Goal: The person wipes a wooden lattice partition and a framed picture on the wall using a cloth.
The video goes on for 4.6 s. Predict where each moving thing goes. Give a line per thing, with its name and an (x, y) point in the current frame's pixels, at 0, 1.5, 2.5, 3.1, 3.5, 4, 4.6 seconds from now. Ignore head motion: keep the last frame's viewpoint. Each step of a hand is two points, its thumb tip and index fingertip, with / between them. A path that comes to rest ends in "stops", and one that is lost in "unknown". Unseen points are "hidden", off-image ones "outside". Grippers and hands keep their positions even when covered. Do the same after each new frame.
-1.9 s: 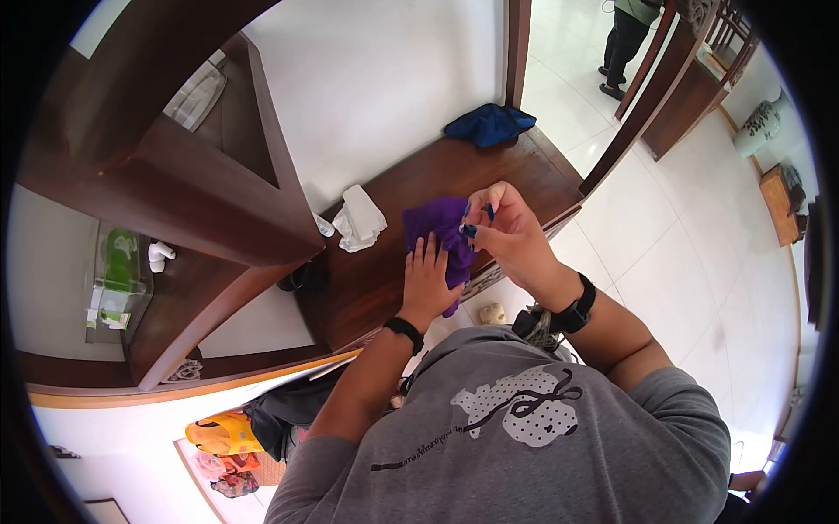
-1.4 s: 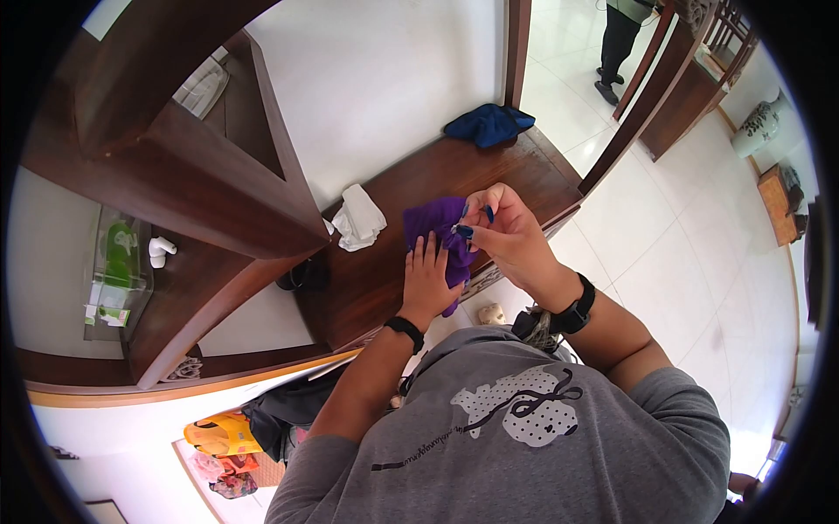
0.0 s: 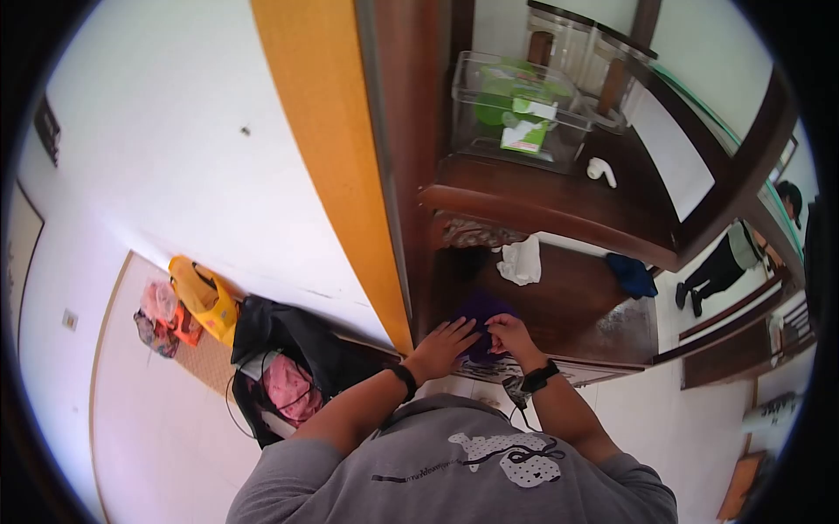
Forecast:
purple cloth: (480, 327) (624, 346) (597, 336) (571, 333) (567, 344) (570, 339) (566, 329)
left hand: (463, 360)/(478, 334) (601, 377)/(619, 350) (582, 372)/(592, 335) (557, 361)/(570, 322) (560, 363)/(566, 324) (573, 349)/(569, 317) (569, 336)/(567, 298)
right hand: (490, 327)/(487, 325) (622, 355)/(625, 355) (599, 341)/(607, 346) (574, 329)/(579, 337) (577, 317)/(576, 315) (577, 314)/(575, 321) (575, 300)/(577, 308)

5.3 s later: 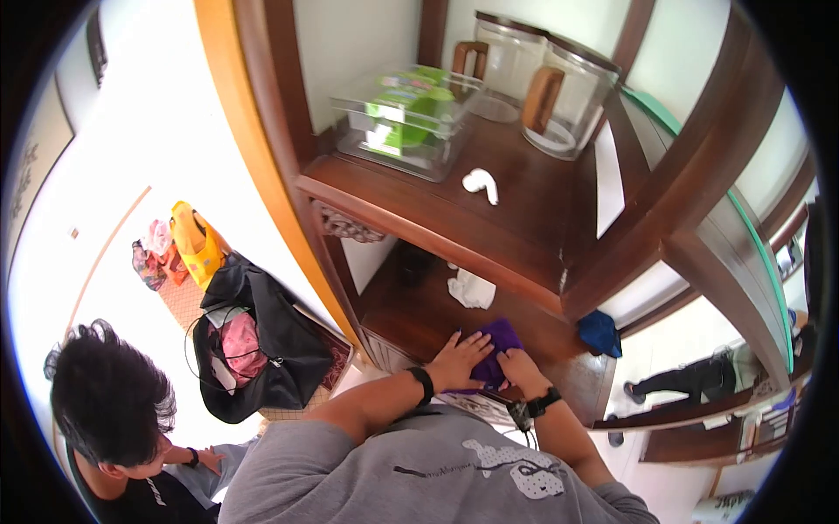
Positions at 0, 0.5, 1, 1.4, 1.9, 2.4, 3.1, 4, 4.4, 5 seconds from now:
purple cloth: (493, 356) (482, 361) (481, 368) (486, 368) (503, 364) (510, 370) (485, 366) (484, 369) (472, 359) (474, 356)
left hand: (480, 385)/(490, 347) (471, 390)/(479, 349) (419, 384)/(409, 355) (338, 407)/(326, 411) (510, 379)/(486, 394) (515, 369)/(487, 392) (499, 348)/(475, 373) (495, 351)/(473, 378) (482, 344)/(467, 374) (482, 344)/(463, 372)
right hand: (499, 356)/(501, 368) (493, 358)/(498, 370) (506, 370)/(510, 378) (505, 367)/(510, 383) (511, 374)/(514, 389) (516, 376)/(521, 397) (494, 360)/(503, 378) (493, 363)/(499, 380) (482, 353)/(490, 369) (487, 369)/(489, 364)

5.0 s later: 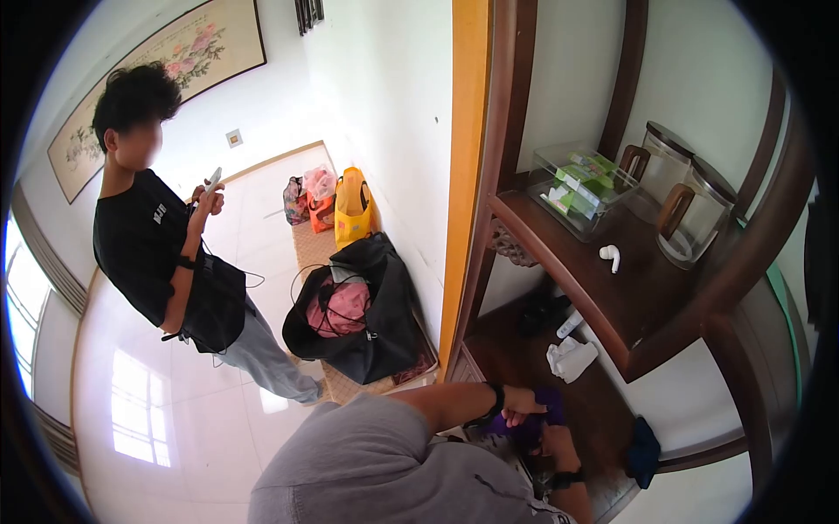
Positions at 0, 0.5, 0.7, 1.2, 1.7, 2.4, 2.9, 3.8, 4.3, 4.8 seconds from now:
purple cloth: (535, 417) (536, 422) (531, 417) (527, 415) (529, 415) (548, 445) (536, 422) (560, 436) (529, 403) (521, 388)
left hand: (548, 407)/(518, 423) (550, 411)/(522, 427) (543, 405)/(516, 425) (538, 403)/(513, 423) (542, 406)/(514, 425) (564, 437)/(533, 450) (554, 417)/(526, 435) (561, 439)/(532, 450) (535, 396)/(509, 413) (525, 383)/(495, 399)
right hand: (536, 435)/(541, 433) (536, 440)/(542, 437) (539, 422)/(540, 434) (538, 417)/(537, 434) (540, 419)/(536, 437) (551, 469)/(552, 464) (544, 435)/(550, 426) (546, 459)/(550, 451) (523, 419)/(524, 411) (514, 406)/(514, 400)

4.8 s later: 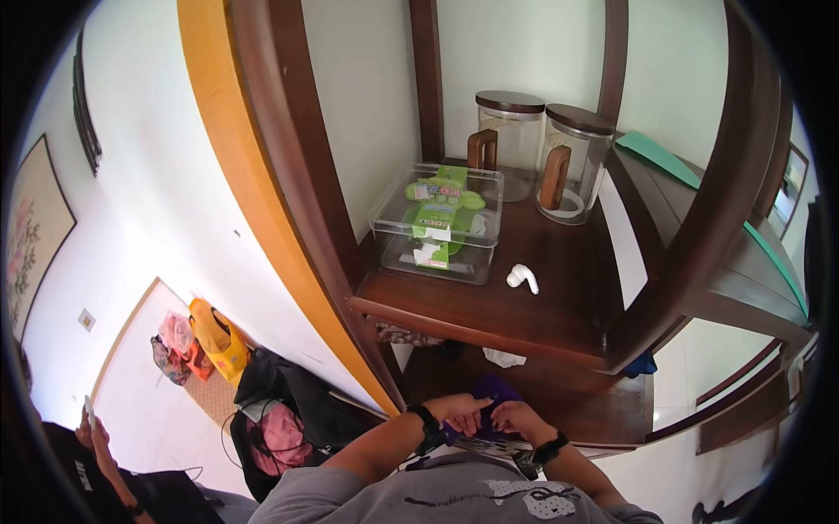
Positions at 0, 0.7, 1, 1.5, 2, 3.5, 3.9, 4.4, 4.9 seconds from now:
purple cloth: (490, 403) (513, 413) (539, 424) (586, 433) (630, 441) (785, 361) (767, 386) (759, 366) (742, 386)
left hand: (490, 398)/(477, 427) (525, 409)/(498, 432) (550, 420)/(522, 440) (600, 431)/(570, 452) (633, 440)/(616, 457) (782, 378)/(787, 345) (768, 374)/(764, 374) (778, 367)/(778, 360) (762, 388)/(764, 372)
right hand: (499, 421)/(493, 417) (521, 426)/(516, 428) (542, 433)/(538, 436) (584, 446)/(577, 453) (630, 454)/(615, 469) unknown

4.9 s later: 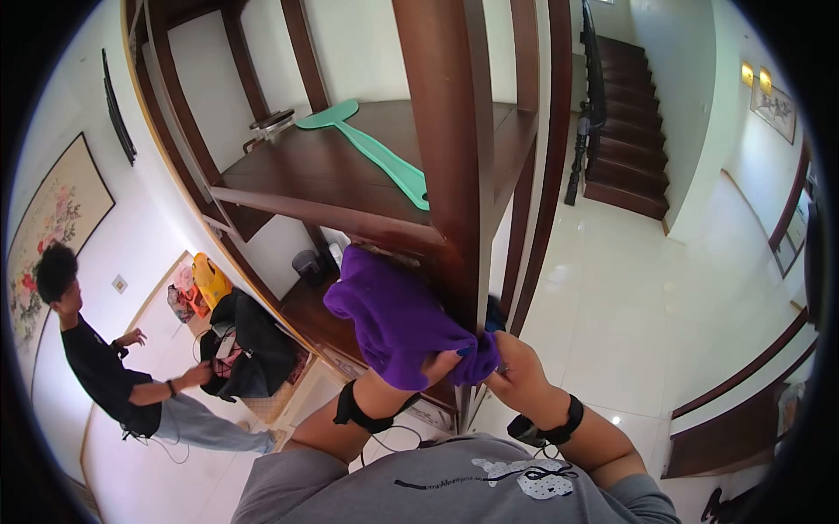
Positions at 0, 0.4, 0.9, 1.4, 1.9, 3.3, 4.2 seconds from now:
purple cloth: (404, 317) (397, 312) (458, 348) (472, 378) (467, 389) (474, 360) (475, 354)
left hand: (460, 345)/(449, 313) (423, 318)/(429, 302) (455, 378)/(476, 363) (463, 398)/(475, 398) (461, 410)/(474, 394) (485, 367)/(475, 326) (478, 380)/(481, 346)
right hand: (477, 365)/(482, 349) (473, 344)/(476, 321) (472, 358)/(466, 353) (467, 389)/(473, 370) (468, 403)/(477, 392) (557, 349)/(576, 344) (572, 331)/(596, 324)

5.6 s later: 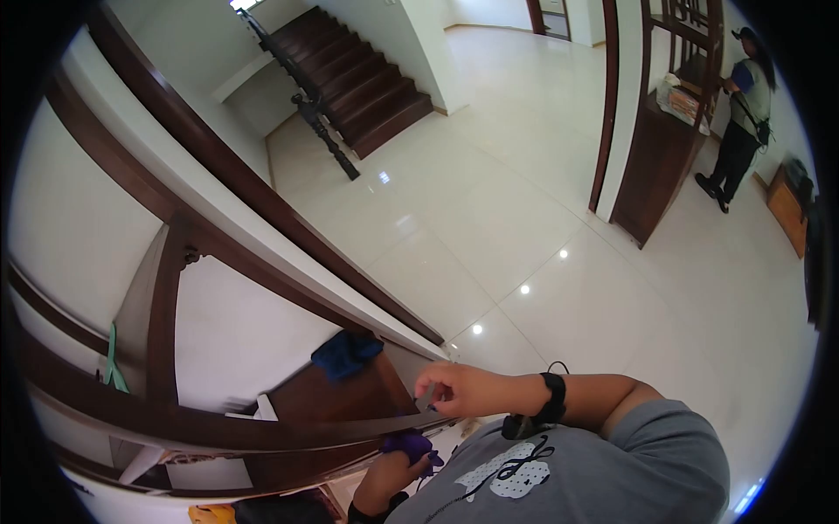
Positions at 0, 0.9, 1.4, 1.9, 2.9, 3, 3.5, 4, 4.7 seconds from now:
purple cloth: (412, 449) (595, 274) (551, 144) (565, 92) (591, 21) (598, 16) (609, 21) stops
left hand: (430, 458)/(420, 459) (598, 302)/(601, 283) (555, 160)/(560, 151) (563, 90)/(564, 94) (584, 27)/(588, 31) (595, 23)/(601, 25) (608, 37)/(619, 36) (617, 32)/(624, 31) (617, 28)/(622, 25)
right hand: (437, 405)/(420, 394) (626, 283)/(618, 277) (557, 166)/(550, 161) (571, 96)/(572, 107) (599, 9)/(597, 14) (600, 5)/(601, 12) (596, 7)/(601, 12) (590, 8)/(599, 13) (593, 15)/(598, 17)

